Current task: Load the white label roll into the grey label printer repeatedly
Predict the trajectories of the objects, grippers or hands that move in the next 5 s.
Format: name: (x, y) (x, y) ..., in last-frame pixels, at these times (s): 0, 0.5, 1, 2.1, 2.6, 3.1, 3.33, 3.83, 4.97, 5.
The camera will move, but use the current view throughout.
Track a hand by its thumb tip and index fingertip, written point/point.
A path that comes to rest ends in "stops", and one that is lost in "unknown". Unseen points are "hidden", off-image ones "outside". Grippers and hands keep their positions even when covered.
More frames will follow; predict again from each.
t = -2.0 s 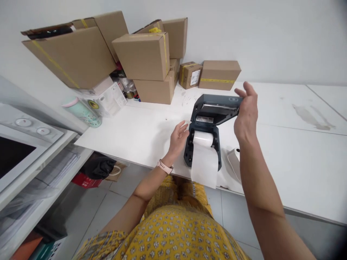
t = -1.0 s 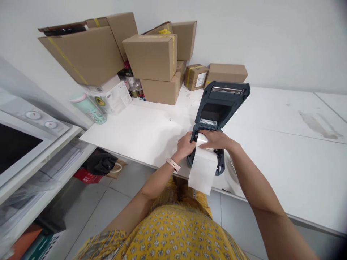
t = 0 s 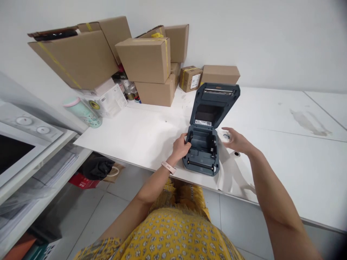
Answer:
grey label printer: (204, 132) (203, 132) (204, 131) (203, 131) (203, 131) (203, 131) (203, 131) (203, 131) (204, 143) (204, 144)
narrow white label roll: (236, 156) (234, 157) (204, 142) (197, 146) (198, 145) (199, 147) stops
right hand: (220, 142)/(222, 128) (233, 159)/(229, 153) (205, 146)/(200, 137) (197, 162)/(192, 155) (197, 169)/(191, 160) (199, 175)/(192, 165) (199, 175)/(191, 165) (199, 176)/(192, 166) (236, 143)/(229, 129) (232, 149)/(226, 135)

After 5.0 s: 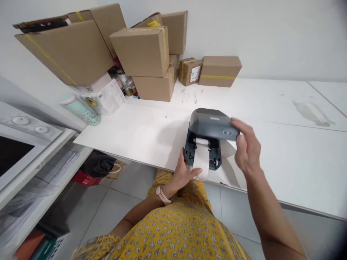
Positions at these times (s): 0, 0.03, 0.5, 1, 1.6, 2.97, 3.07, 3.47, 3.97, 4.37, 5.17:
grey label printer: (206, 137) (206, 138) (205, 141) (205, 140) (205, 141) (204, 134) (205, 132) (205, 127) stops
narrow white label roll: (202, 142) (202, 142) (202, 142) (202, 142) (202, 142) (202, 142) (202, 142) (202, 142) (202, 140) (202, 140) (249, 148)
right hand: (240, 136)/(232, 122) (236, 142)/(229, 127) (217, 167)/(214, 155) (221, 166)/(213, 158) (220, 161)/(209, 148) (242, 127)/(248, 103) (244, 106)/(251, 81) (235, 74)/(243, 61) (202, 137)/(197, 137) (204, 141)/(196, 132) (244, 152)/(247, 146)

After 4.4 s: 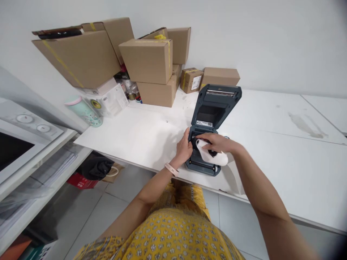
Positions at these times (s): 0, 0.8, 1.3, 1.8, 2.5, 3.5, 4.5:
wide white label roll: (226, 140) (226, 140) (226, 140) (234, 139) (203, 139) stops
narrow white label roll: (202, 145) (248, 156) (240, 152) stops
left hand: (191, 143)/(189, 127) (190, 143)/(190, 128) (190, 142)/(191, 128) (190, 143)/(191, 128) (189, 143)/(190, 128) (190, 142)/(190, 129) (198, 154)/(188, 141)
right hand: (204, 146)/(197, 138) (242, 159)/(246, 153) (242, 147)/(243, 136) (231, 143)/(232, 132) (197, 147)/(196, 134) (195, 165)/(193, 150) (196, 171)/(193, 162)

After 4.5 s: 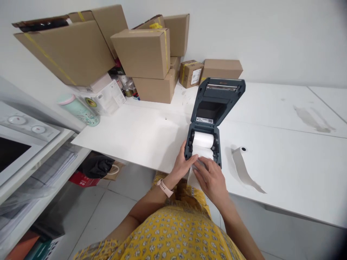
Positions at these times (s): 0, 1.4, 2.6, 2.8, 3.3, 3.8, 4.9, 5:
grey label printer: (205, 129) (206, 143) (205, 146) (206, 145) (205, 146) (205, 144) (210, 140) (210, 136)
wide white label roll: (203, 140) hidden hidden hidden hidden hidden (229, 137) (229, 137)
left hand: (198, 154)/(187, 139) (200, 171)/(184, 147) (191, 170)/(187, 161) (201, 185)/(199, 184) (201, 186)/(201, 185) (181, 163)/(182, 161) (187, 130)/(185, 122) (188, 132)/(187, 124)
right hand: (196, 171)/(192, 162) (217, 167)/(214, 156) (223, 174)/(212, 161) (227, 172)/(213, 161) (215, 163)/(207, 154) (210, 157)/(205, 156) (245, 125)/(243, 103) (245, 111)/(245, 91)

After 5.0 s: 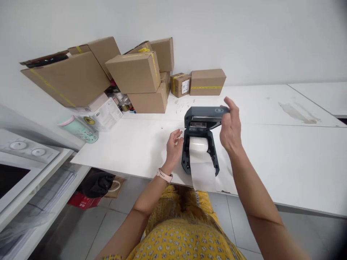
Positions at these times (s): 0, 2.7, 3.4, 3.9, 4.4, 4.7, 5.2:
grey label printer: (201, 140) (199, 134) stops
left hand: (183, 139)/(181, 131) (185, 148)/(184, 134) (187, 149)/(185, 135) stops

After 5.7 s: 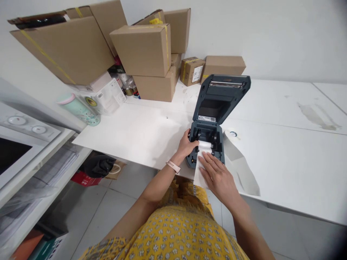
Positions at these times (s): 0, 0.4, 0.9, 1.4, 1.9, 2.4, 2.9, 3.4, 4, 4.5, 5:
grey label printer: (208, 128) (208, 128) (208, 129) (209, 131) (208, 144) (209, 143) (210, 145) (208, 144) (209, 144) (209, 133) (208, 130)
left hand: (198, 142)/(193, 129) (199, 141)/(193, 129) (204, 167)/(189, 144) (204, 171)/(184, 147) (204, 172)/(181, 148) (200, 156)/(187, 141) (201, 172)/(201, 183) (209, 176)/(205, 186) (192, 161)/(190, 145) (196, 140)/(190, 129) (197, 141)/(191, 127)
right hand: (202, 169)/(198, 156) (202, 169)/(198, 156) (231, 156)/(228, 144) (255, 81)/(237, 85) (218, 170)/(215, 158) (221, 174)/(214, 160) (225, 175)/(214, 160) (215, 162)/(208, 154) (224, 166)/(220, 151) (253, 99)/(255, 78) (240, 92)/(242, 84)

